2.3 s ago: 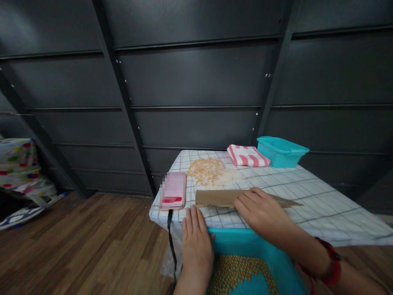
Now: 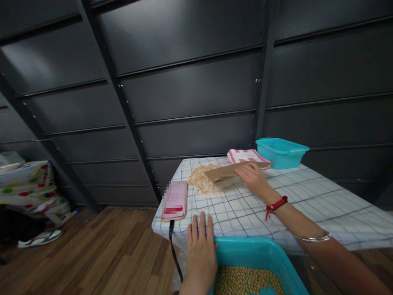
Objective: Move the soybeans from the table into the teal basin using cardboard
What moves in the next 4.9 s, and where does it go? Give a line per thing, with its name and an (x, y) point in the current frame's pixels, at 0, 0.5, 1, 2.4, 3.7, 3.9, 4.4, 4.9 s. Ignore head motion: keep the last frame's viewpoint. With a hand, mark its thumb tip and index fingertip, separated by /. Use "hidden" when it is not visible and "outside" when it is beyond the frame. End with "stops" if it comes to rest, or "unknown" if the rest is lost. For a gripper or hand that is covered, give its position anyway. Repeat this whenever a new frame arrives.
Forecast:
brown cardboard piece: (233, 170) (234, 165) (216, 161) (243, 169) (248, 183) (250, 179) (253, 185) (259, 188)
right hand: (241, 173)/(233, 173) (238, 166)/(232, 166) (212, 165)/(210, 156) (250, 168)/(244, 171) (261, 178)/(254, 183) (263, 177)/(252, 178) (267, 186)/(249, 180) (272, 187)/(254, 184)

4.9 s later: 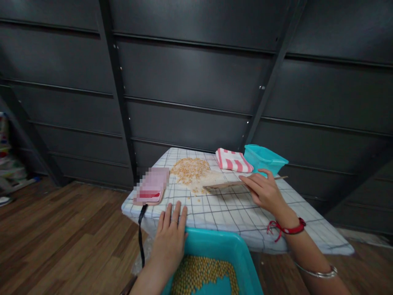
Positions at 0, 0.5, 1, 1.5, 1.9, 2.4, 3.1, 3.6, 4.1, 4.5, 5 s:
brown cardboard piece: (241, 184) (238, 191) (241, 192) (244, 190) (243, 192) (244, 198) (248, 208) (251, 211) (258, 219) (262, 226) (249, 222)
left hand: (178, 227)/(186, 207) (177, 228)/(184, 208) (178, 228)/(184, 208) (179, 229)/(185, 208) (179, 228)/(185, 207) (178, 227)/(184, 207) (177, 228)/(184, 207) (179, 228)/(184, 206) (180, 230)/(184, 209) (181, 233)/(183, 211) (177, 237)/(180, 213)
right hand: (253, 186)/(238, 179) (254, 191)/(241, 188) (260, 196)/(246, 192) (261, 195)/(246, 192) (262, 196)/(247, 193) (268, 201)/(249, 198) (277, 210)/(257, 207) (281, 213)/(262, 210) (288, 221)/(270, 219) (295, 230)/(273, 228) (274, 225)/(256, 222)

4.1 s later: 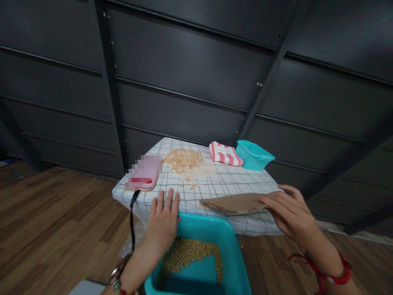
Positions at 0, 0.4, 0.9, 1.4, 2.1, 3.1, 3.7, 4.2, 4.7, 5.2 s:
brown cardboard piece: (246, 202) (249, 208) (238, 205) (240, 216) (242, 228) (245, 217) (236, 212) (250, 211) (254, 215) (258, 228)
left hand: (174, 213)/(178, 194) (174, 215)/(177, 196) (170, 219)/(173, 198) (168, 221)/(172, 201) (166, 223)/(170, 205) (168, 223)/(172, 201) (166, 222)/(172, 200) (173, 220)/(175, 199) stops
right hand: (271, 204)/(257, 202) (276, 211)/(258, 209) (259, 206)/(244, 204) (264, 218)/(252, 215) (265, 229)/(251, 226) (265, 219)/(250, 215) (253, 213)/(240, 210) (267, 214)/(255, 208) (271, 218)/(263, 212) (279, 232)/(261, 227)

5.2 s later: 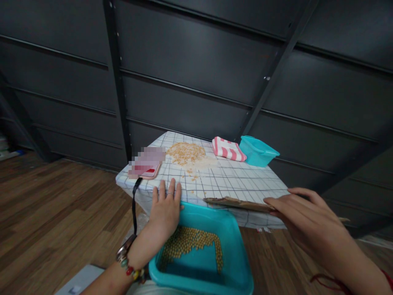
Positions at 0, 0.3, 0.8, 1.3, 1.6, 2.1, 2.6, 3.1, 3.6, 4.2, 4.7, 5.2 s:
brown cardboard piece: (261, 207) (261, 201) (253, 202) (242, 194) (245, 205) (251, 189) (235, 173) (233, 172) (228, 170) (225, 173) (232, 179) (233, 180)
left hand: (177, 203)/(179, 184) (178, 203)/(179, 184) (177, 203)/(179, 184) (179, 203)/(180, 183) (179, 203)/(181, 184) (181, 203)/(181, 184) (175, 208)/(181, 183) stops
right hand: (283, 211)/(264, 206) (285, 210)/(271, 200) (276, 203)/(261, 199) (258, 194)/(242, 192) (270, 206)/(251, 206) (271, 192)/(254, 187) (242, 168)/(233, 168) (240, 169)/(232, 168) (234, 167)/(224, 166) (234, 170)/(223, 169) (247, 176)/(234, 174) (246, 178)/(232, 176)

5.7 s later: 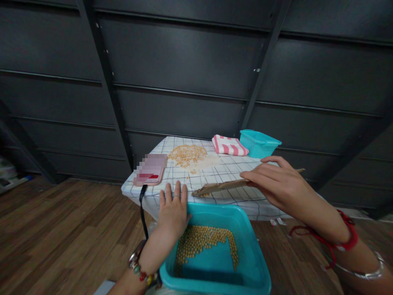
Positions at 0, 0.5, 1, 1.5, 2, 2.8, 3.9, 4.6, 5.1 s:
brown cardboard piece: (241, 183) (245, 190) (242, 171) (242, 183) (238, 172) (236, 168) (221, 169) stops
right hand: (258, 179)/(241, 179) (263, 186)/(248, 184) (254, 168)/(241, 167) (258, 180)/(244, 178) (243, 170)/(236, 170) (243, 166)/(235, 164) (227, 166)/(219, 166) (228, 166)/(220, 167) (231, 168)/(222, 170)

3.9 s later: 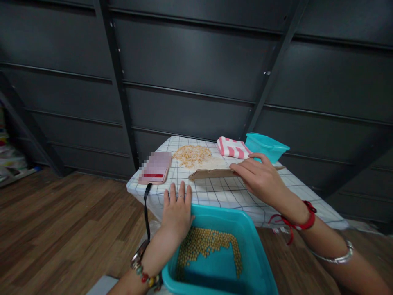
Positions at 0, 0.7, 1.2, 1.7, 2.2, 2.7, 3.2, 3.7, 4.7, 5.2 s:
brown cardboard piece: (232, 173) (232, 173) (233, 176) (238, 179) (242, 187) (259, 205) (236, 180) (243, 166) (231, 150) (231, 152)
right hand: (239, 170)/(230, 169) (240, 170)/(230, 170) (244, 173)/(234, 174) (249, 177)/(239, 177) (260, 184)/(248, 184) (287, 200)/(268, 199) (243, 180)/(234, 179) (249, 162)/(240, 162) (235, 148)/(224, 147) (237, 150)/(227, 146)

